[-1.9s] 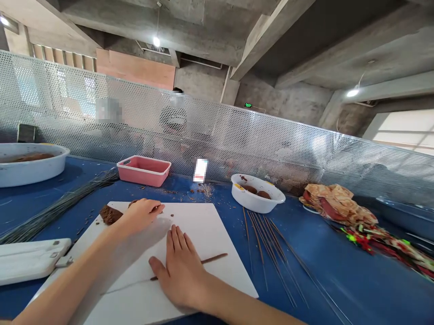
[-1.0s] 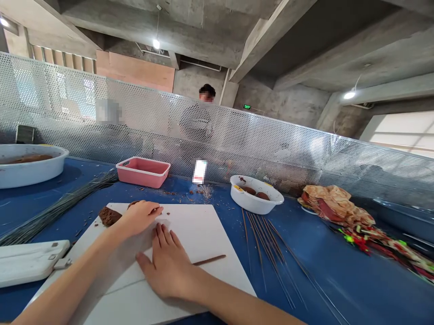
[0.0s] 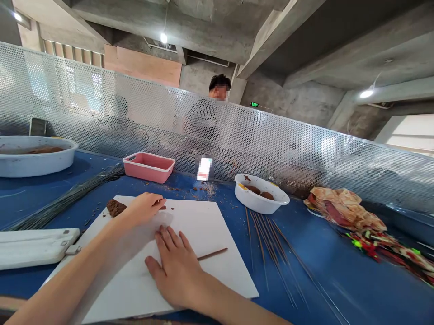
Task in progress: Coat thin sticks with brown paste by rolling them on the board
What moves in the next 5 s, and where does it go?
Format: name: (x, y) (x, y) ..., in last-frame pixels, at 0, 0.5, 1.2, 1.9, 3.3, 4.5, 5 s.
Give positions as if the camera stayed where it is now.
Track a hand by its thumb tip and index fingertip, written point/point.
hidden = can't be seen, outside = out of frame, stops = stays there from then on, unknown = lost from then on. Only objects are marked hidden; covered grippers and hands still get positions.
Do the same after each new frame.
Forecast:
thin stick coated with brown paste: (191, 261) (194, 260) (190, 244) (190, 244) (190, 233) (194, 234) (194, 236)
left hand: (164, 200)/(158, 211) (166, 201)/(160, 213) (166, 204)/(159, 215) (195, 210)/(186, 223) (213, 228)/(215, 231) (214, 220)/(215, 225) (201, 220)/(206, 223)
right hand: (148, 255)/(155, 230) (154, 250)/(160, 228) (207, 219)/(207, 223) (218, 210)/(217, 225) (224, 228)/(218, 228) (215, 215)/(220, 232) (225, 230)/(218, 231)

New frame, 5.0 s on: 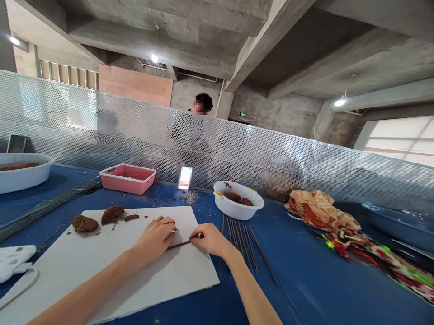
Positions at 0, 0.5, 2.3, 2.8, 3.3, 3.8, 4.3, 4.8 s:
thin stick coated with brown paste: (165, 248) (168, 240) (156, 246) (157, 243) (155, 253) (153, 257) (155, 242) (156, 246)
left hand: (171, 231)/(177, 233) (192, 222)/(192, 220) (186, 231)/(188, 219) (184, 231)/(189, 222) (187, 241)/(193, 227) (182, 243)/(189, 231) (175, 230)/(180, 220) (176, 225)/(180, 221)
right hand: (194, 240)/(187, 242) (201, 213)/(199, 224) (200, 215)/(196, 219) unknown

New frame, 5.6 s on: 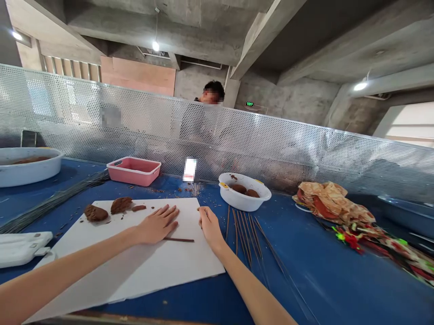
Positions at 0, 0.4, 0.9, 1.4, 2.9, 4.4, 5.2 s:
thin stick coated with brown paste: (161, 238) (161, 241) (159, 251) (161, 246) stops
left hand: (175, 223)/(181, 218) (173, 227)/(180, 216) (162, 233)/(171, 219) (174, 235)/(181, 221) (143, 211)/(148, 213) (138, 207)/(144, 203) (147, 209)/(145, 214)
right hand: (201, 207)/(197, 211) (197, 208)/(194, 212) (195, 209)/(192, 213) (196, 208)/(192, 212) (188, 209)/(184, 213) (186, 216)/(184, 221) (186, 217)/(184, 222)

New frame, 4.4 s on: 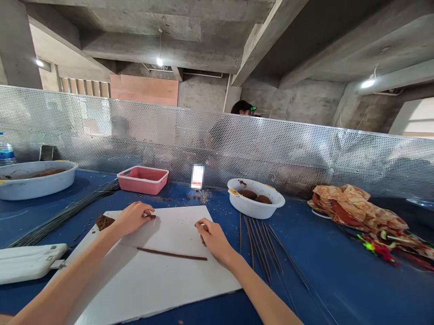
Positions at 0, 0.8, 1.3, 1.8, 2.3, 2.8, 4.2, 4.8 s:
left hand: (149, 216)/(154, 212) (157, 219)/(156, 223) (170, 217)/(171, 216) (175, 239)/(183, 226) (177, 244)/(187, 231) (181, 240)/(190, 225) (198, 249)/(202, 232) (199, 241)/(202, 226)

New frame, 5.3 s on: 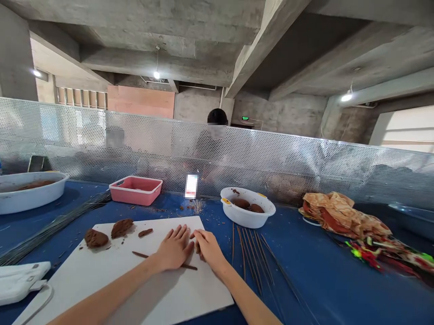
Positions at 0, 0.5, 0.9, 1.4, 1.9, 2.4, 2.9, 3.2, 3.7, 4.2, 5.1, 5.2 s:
thin stick coated with brown paste: (165, 260) (163, 263) (159, 271) (159, 271) (159, 271) (159, 288) (158, 283) (161, 276) (158, 283) stops
small lump of brown paste: hidden hidden hidden hidden (188, 246) hidden hidden hidden hidden (110, 309) (102, 295) (104, 294)
left hand: (191, 243)/(192, 230) (189, 244)/(188, 231) (153, 236)/(160, 234) (138, 249)/(138, 252) (126, 284)/(127, 295) unknown
right hand: (193, 227)/(190, 239) (192, 229)/(189, 240) (192, 231)/(189, 241) (192, 232)/(189, 241) (183, 244)/(181, 244) (163, 264)/(172, 244) (161, 259)/(172, 240) (161, 254)/(170, 237) (154, 268)/(164, 246) (143, 274)/(158, 249) (132, 260)/(152, 242) (129, 268)/(150, 245)

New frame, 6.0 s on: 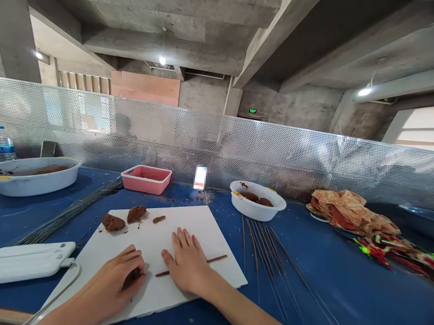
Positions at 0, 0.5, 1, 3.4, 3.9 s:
thin stick coated with brown paste: (192, 265) (191, 265) (190, 265) hidden (279, 249)
left hand: (145, 273)/(141, 282) (144, 269)/(140, 278) (146, 276)/(145, 282) (203, 285)/(204, 291) (252, 277)/(258, 262)
right hand: (166, 251)/(175, 233) (167, 238)/(174, 225) (172, 241)/(174, 228) unknown

